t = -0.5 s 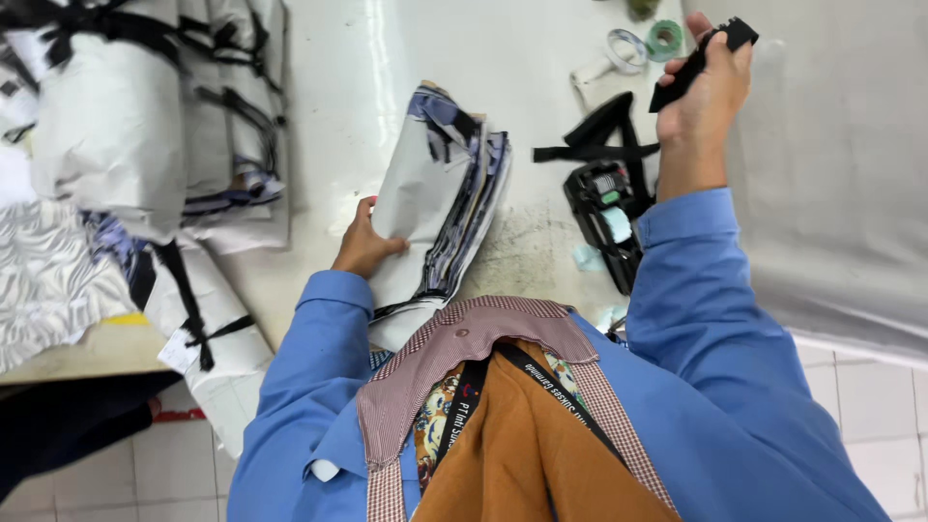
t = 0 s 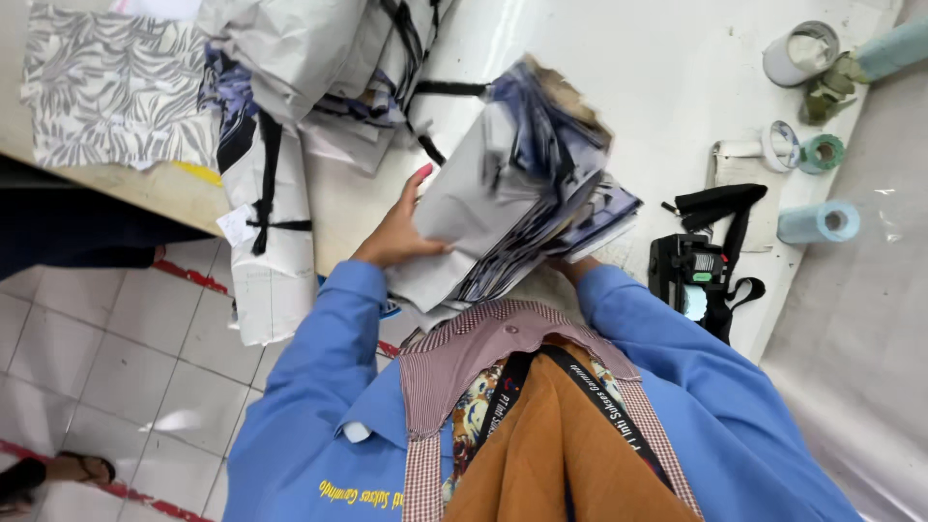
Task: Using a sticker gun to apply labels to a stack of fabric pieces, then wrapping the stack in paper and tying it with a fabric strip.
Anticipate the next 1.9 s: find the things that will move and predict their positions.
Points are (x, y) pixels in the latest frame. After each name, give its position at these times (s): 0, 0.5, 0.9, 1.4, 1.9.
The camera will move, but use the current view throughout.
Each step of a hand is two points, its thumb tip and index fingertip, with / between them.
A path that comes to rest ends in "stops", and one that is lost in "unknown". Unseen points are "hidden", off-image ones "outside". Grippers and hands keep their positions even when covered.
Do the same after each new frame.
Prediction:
paper-wrapped fabric stack: (515, 191) (541, 203) (541, 203) (550, 204) (554, 205)
black fabric strip: (431, 148) (553, 280) (553, 291) (530, 237) (537, 238)
left hand: (455, 261)/(438, 172) (462, 141)/(421, 119) (469, 98)/(471, 87) (561, 250)/(555, 251) (542, 196)/(558, 193)
right hand: (544, 244)/(541, 235) (559, 303)/(554, 303) (586, 322)/(580, 330) (565, 239)/(561, 209) (542, 268)/(547, 267)

